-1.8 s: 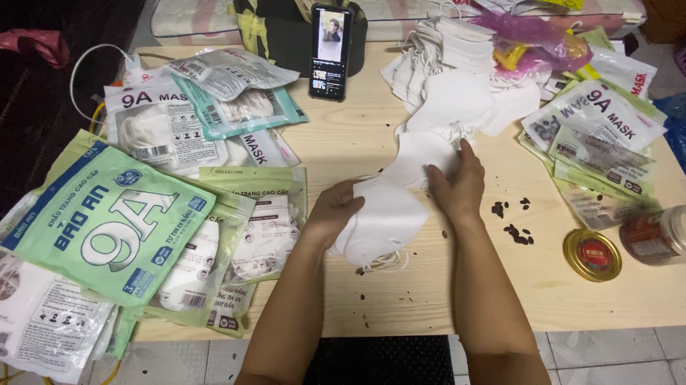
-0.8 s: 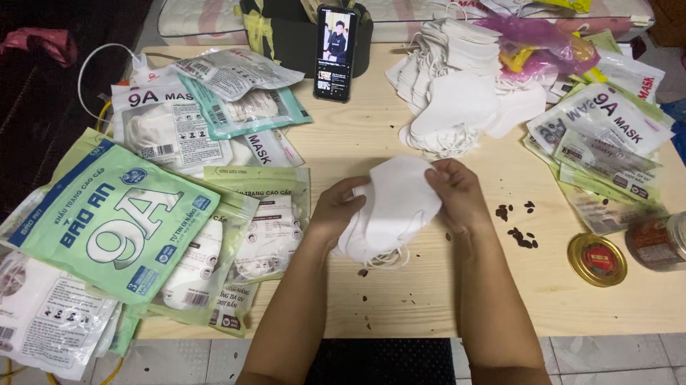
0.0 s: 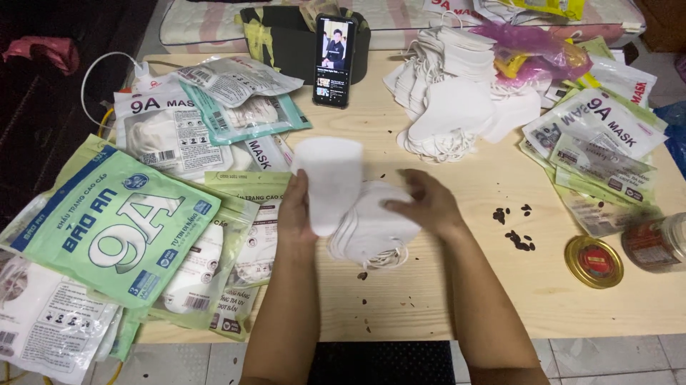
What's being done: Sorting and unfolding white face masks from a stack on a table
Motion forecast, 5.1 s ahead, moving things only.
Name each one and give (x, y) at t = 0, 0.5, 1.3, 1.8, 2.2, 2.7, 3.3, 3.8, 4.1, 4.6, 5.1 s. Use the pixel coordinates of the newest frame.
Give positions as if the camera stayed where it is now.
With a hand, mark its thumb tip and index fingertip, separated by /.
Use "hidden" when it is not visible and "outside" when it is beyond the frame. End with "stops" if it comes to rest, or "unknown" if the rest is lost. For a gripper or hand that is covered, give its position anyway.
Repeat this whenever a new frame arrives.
stack of white face masks: (375, 227) (385, 190) (403, 157) stops
bunch of white face masks: (328, 184) (340, 191) (368, 202) (367, 204) (357, 205) (375, 219) (372, 217) (372, 218) (373, 217) (358, 218) (370, 217)
white face mask: hidden hidden (437, 166) (436, 172) (423, 189) (381, 216) hidden hidden hidden hidden hidden
white face mask: hidden hidden hidden hidden hidden hidden (433, 166) (433, 166) (436, 168) (409, 198) (374, 213)
left hand: (305, 170)/(312, 157) (317, 175)/(321, 178) (345, 183)/(354, 183) (347, 184)/(355, 186) (343, 185)/(349, 186) (359, 191)/(366, 192) (358, 191)/(366, 190) (358, 191)/(365, 190) (355, 191)/(363, 189) (353, 189)/(360, 192) (358, 191)/(364, 189)
right hand: (382, 207)/(402, 175) (420, 182)/(437, 154) (442, 171)/(462, 148) (464, 156)/(471, 154) (460, 157)/(466, 154) (395, 189)/(397, 180) (449, 160)/(464, 149) (441, 176)/(468, 153) (445, 168)/(459, 159) (435, 168)/(436, 161) (388, 189)/(390, 185)

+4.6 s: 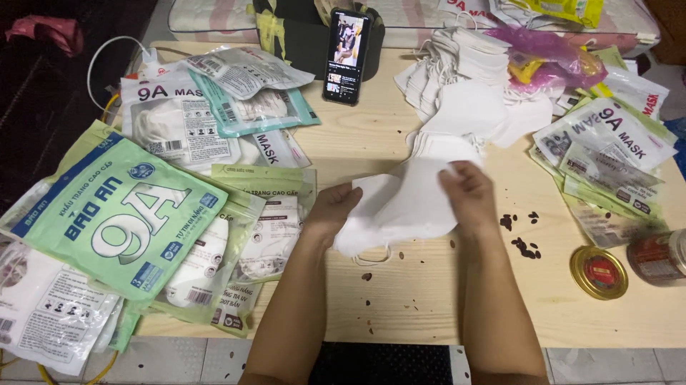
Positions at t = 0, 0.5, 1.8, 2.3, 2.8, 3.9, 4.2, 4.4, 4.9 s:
bunch of white face masks: (364, 219) (378, 218) (379, 219) (379, 219) (371, 218) (369, 216) (367, 220) (368, 222) (372, 215)
white face mask: (418, 201) (382, 215) hidden hidden hidden hidden hidden hidden hidden
white face mask: hidden hidden (441, 167) (444, 174) (439, 186) (435, 192) (417, 201) (412, 197) (507, 207)
right hand: (446, 173)/(448, 165) (397, 191)/(399, 187) (448, 181)/(477, 157) (467, 166)/(469, 163) (481, 162)/(482, 161) (468, 167)/(464, 161) (435, 173)/(438, 171) (438, 173)/(443, 172) (491, 174)/(474, 164)

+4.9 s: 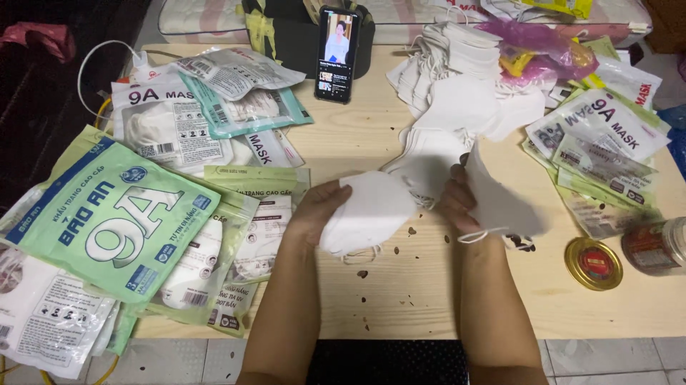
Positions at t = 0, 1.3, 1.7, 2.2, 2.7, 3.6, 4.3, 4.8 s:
white face mask: (498, 201) (375, 219) hidden hidden hidden hidden hidden hidden
white face mask: hidden (434, 161) (434, 161) (435, 166) (402, 205) (375, 219) hidden hidden
white face mask: hidden hidden hidden hidden hidden (429, 161) (432, 163) (433, 179)
left hand: (347, 189)/(352, 189) (361, 191)/(367, 191) (361, 192)/(365, 193) (360, 192)/(364, 192) (357, 189)/(361, 188) (361, 194)/(365, 194) (359, 193)/(362, 192) (358, 192)/(360, 191)
right hand: (482, 168)/(465, 158) (446, 163)/(470, 146) (440, 176)/(472, 151) (461, 160)/(467, 157) (426, 177)/(427, 170) (446, 162)/(460, 150) (462, 159)/(471, 156) (466, 159)/(470, 152)

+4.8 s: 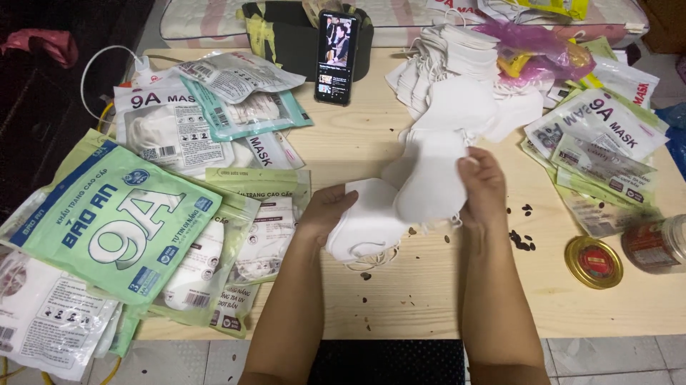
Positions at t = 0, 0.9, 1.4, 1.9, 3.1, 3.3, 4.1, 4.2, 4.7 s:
white face mask: (432, 180) (373, 212) hidden hidden hidden hidden hidden hidden hidden
white face mask: hidden hidden hidden hidden hidden hidden (428, 160) (428, 160) (414, 184)
right hand: (465, 159)/(469, 152) (394, 187)/(399, 177) (399, 187)/(403, 183) (398, 195)/(401, 193) (407, 187)/(406, 181) (400, 189)/(398, 188) (440, 178)/(468, 154) (442, 179)/(467, 154) (449, 164)/(452, 160)

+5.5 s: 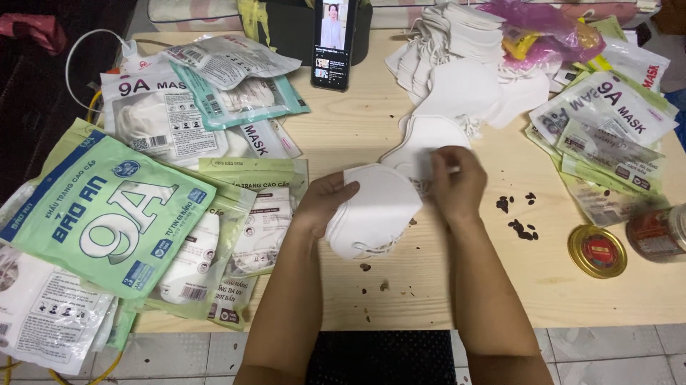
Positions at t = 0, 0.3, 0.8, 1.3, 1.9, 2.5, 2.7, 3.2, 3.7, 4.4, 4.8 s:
bunch of white face masks: (372, 211) (374, 216) (377, 217) (369, 210) (361, 190) (345, 182) (368, 211) stops
white face mask: hidden (427, 147) (428, 151) (425, 161) (364, 185) hidden hidden hidden hidden hidden hidden
left hand: (358, 183)/(361, 176) (364, 187)/(364, 180) (369, 189)/(369, 181) (351, 185)/(356, 170) (338, 165)/(338, 163) (314, 162)/(321, 155) (350, 180)/(352, 182) (355, 185)/(358, 184) (348, 171)/(352, 165) (356, 178)/(362, 178) (357, 177)/(362, 178)
right hand: (435, 154)/(439, 149) (440, 167)/(470, 137) (442, 166)/(461, 155) (449, 149)/(454, 146) (419, 178)/(421, 172) (367, 372)/(353, 350) (432, 216)/(427, 203) (450, 163)/(472, 149) (465, 159)/(471, 160) (449, 165)/(469, 150) (463, 152)/(471, 150)

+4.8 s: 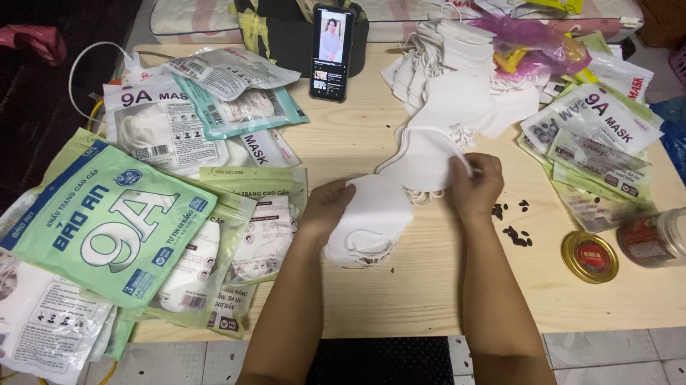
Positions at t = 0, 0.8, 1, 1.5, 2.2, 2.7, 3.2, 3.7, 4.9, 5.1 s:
bunch of white face masks: (368, 219) (372, 215) (371, 215) (372, 218) (369, 219) (367, 223) (370, 218) (373, 221) (338, 191) (366, 194)
white face mask: (429, 159) (378, 207) (376, 207) (374, 214) hidden hidden hidden hidden hidden hidden
white face mask: hidden hidden hidden (426, 155) (427, 157) (392, 205) (374, 211) (377, 214) hidden hidden
left hand: (354, 185)/(359, 186) (345, 180)/(355, 178) (344, 181)/(354, 179) (353, 184)/(360, 184) (351, 189)/(354, 193) (350, 184)/(356, 183) (353, 186)/(357, 181) (356, 199)/(352, 175) (311, 169)/(318, 164) (328, 180)/(333, 187)
right hand: (456, 160)/(464, 158) (405, 182)/(410, 171) (401, 183)/(407, 174) (440, 165)/(464, 147) (468, 157)/(472, 154) (422, 170)/(424, 167) (407, 181)/(407, 179) (442, 162)/(451, 155) (386, 196)/(400, 165) (448, 151)/(466, 118)

